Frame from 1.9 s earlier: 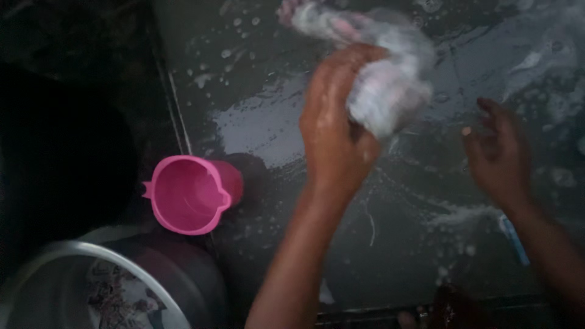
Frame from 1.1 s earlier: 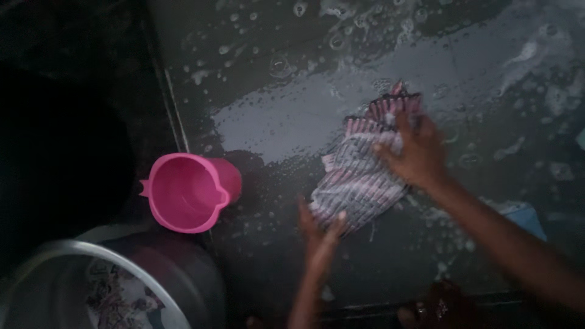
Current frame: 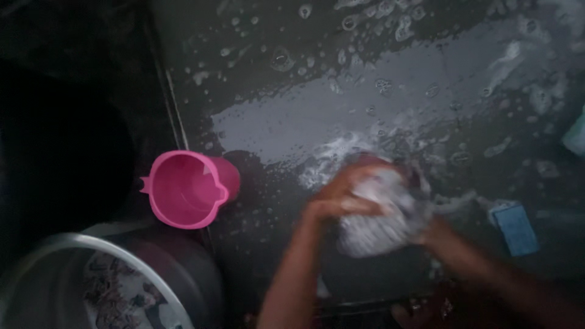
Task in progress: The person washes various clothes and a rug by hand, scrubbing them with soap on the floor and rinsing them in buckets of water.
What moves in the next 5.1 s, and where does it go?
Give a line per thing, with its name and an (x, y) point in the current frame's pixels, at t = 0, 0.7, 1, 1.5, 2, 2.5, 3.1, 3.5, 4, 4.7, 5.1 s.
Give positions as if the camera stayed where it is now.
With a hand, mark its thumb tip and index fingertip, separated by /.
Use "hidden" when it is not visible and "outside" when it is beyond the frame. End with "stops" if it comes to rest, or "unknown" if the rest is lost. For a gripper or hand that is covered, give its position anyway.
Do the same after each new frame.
pink and black striped garment: (384, 208) (386, 193) (357, 228) (363, 217) (367, 210) (390, 191) (369, 249) (357, 227) (346, 207) (345, 192) (278, 237)
left hand: (384, 217)/(399, 178) (341, 153)/(348, 153) (406, 164)/(387, 153) (386, 165)/(388, 147) (381, 180)/(364, 162) (319, 224)/(387, 202) (410, 197)/(400, 211) (395, 184)/(391, 183) (384, 182)/(377, 175) (236, 236)/(259, 231) (331, 299)/(300, 240)
right hand: (413, 186)/(386, 189) (383, 217)/(380, 186) (336, 310)/(338, 298) (320, 255)/(314, 244) (350, 272)/(347, 262) (441, 163)/(429, 149) outside/(329, 321) (341, 264)/(335, 257) (347, 271)/(339, 267) (439, 169)/(461, 156) (330, 277)/(316, 258)

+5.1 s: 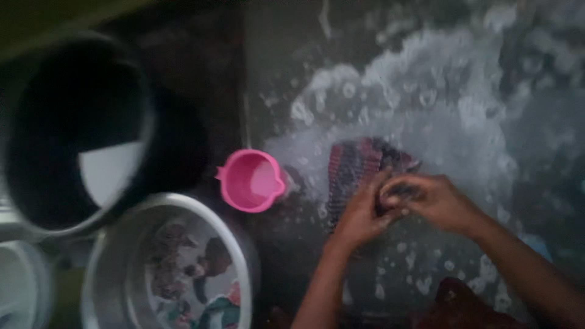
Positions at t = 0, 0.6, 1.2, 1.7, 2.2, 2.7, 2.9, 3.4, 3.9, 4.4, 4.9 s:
pink and black striped garment: (364, 174) (321, 254) (389, 217) (387, 211) (330, 257) (353, 257) (359, 241) (369, 180) (320, 240) (332, 247) (345, 202)
left hand: (401, 211)/(382, 172) (273, 178)/(252, 129) (334, 172)/(336, 165) (339, 206)/(383, 185) (342, 167)/(325, 148) (342, 222)/(383, 190) (342, 211)/(333, 159) (293, 162)/(292, 159) (297, 156)/(297, 139) (318, 176)/(316, 172) (276, 193)/(283, 176)
right hand: (398, 201)/(387, 192) (315, 170)/(325, 143) (479, 102)/(510, 106) (497, 80)/(539, 84) (343, 254)/(326, 225) (380, 210)/(361, 162) (407, 168)/(392, 146) (478, 101)/(493, 69) (332, 254)/(315, 241) (364, 227)/(326, 199) (409, 166)/(398, 133)

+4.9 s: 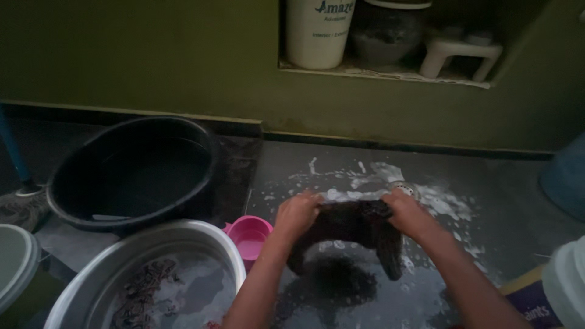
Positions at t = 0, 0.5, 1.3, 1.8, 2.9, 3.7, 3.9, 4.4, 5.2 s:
pink and black striped garment: (349, 228) (356, 235) (328, 270) (361, 237) (363, 257) (356, 246) (365, 243) (351, 246) (331, 256)
left hand: (317, 208)/(321, 201) (309, 229)/(325, 224) (306, 225)/(312, 218) (334, 275)/(363, 250) (321, 235)/(322, 206) (315, 246)/(319, 202) (335, 274)/(370, 237) (313, 244)/(312, 210) (316, 244)/(312, 219)
right hand: (385, 219)/(380, 199) (411, 208)/(405, 192) (372, 238)/(353, 230) (406, 205)/(396, 194) (413, 215)/(389, 198) (401, 214)/(393, 208) (400, 208)/(395, 202) (394, 210)/(392, 205) (355, 233)/(352, 227)

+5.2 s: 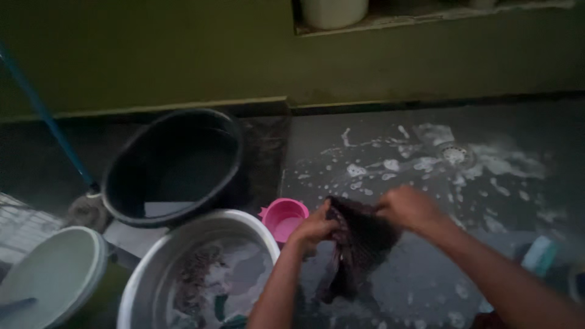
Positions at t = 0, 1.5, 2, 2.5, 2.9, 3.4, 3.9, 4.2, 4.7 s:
pink and black striped garment: (358, 239) (529, 152) (378, 231) (377, 219) (375, 210) (475, 140) (361, 220) (396, 210) (426, 112)
left hand: (342, 228)/(337, 201) (489, 200)/(504, 185) (394, 257)/(395, 267) (523, 129)/(527, 94) (394, 252)/(387, 252) (450, 148)/(444, 132) (381, 261)/(374, 261) (422, 233)/(419, 228) (404, 168)/(393, 154)
right hand: (382, 215)/(379, 209) (529, 137)/(514, 139) (391, 261)/(393, 253) (489, 118)/(521, 96) (393, 245)/(405, 225) (464, 156)/(507, 139) (380, 257)/(378, 254) (431, 210)/(426, 210) (402, 156)/(423, 139)

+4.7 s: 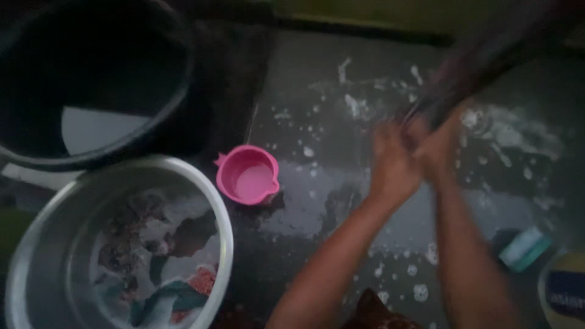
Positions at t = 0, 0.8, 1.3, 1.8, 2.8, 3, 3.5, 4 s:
pink and black striped garment: (475, 64) (372, 159) (337, 191) (535, 95) (500, 97) (354, 132) (529, 161) (351, 190)
left hand: (420, 147)/(408, 122) (547, 101)/(535, 57) (366, 231)/(341, 218) (521, 140)/(527, 82) (467, 115)/(478, 108) (388, 195)/(390, 183) (520, 197)/(522, 173) (380, 234)/(380, 232)
right hand: (418, 123)/(453, 103) (504, 74)/(533, 47) (370, 251)/(370, 237) (496, 140)/(517, 123) (440, 115)/(449, 90) (370, 194)/(371, 175) (486, 159)/(509, 127) (362, 230)/(366, 210)

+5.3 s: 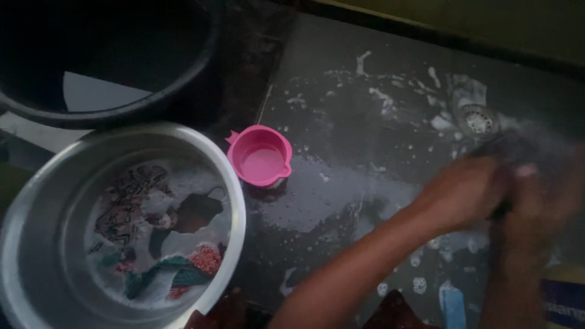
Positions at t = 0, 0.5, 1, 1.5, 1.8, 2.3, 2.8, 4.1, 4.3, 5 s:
pink and black striped garment: (521, 160) (353, 188) (354, 181) (355, 174) (421, 192) (359, 193) (424, 179) (457, 117) (463, 106) hidden
left hand: (505, 179)/(496, 180) (378, 249)/(380, 237) outside (352, 233)/(354, 201) (414, 202)/(407, 166) (355, 220)/(327, 204) (460, 214)/(451, 195) unknown
right hand: (507, 173)/(514, 161) (369, 234)/(379, 212) (547, 162)/outside (364, 239)/(361, 226) (448, 184)/(427, 176) (379, 227)/(377, 225) (468, 212)/(444, 203) (527, 167)/(538, 158) (416, 177)/(423, 166) (515, 144)/(539, 126)

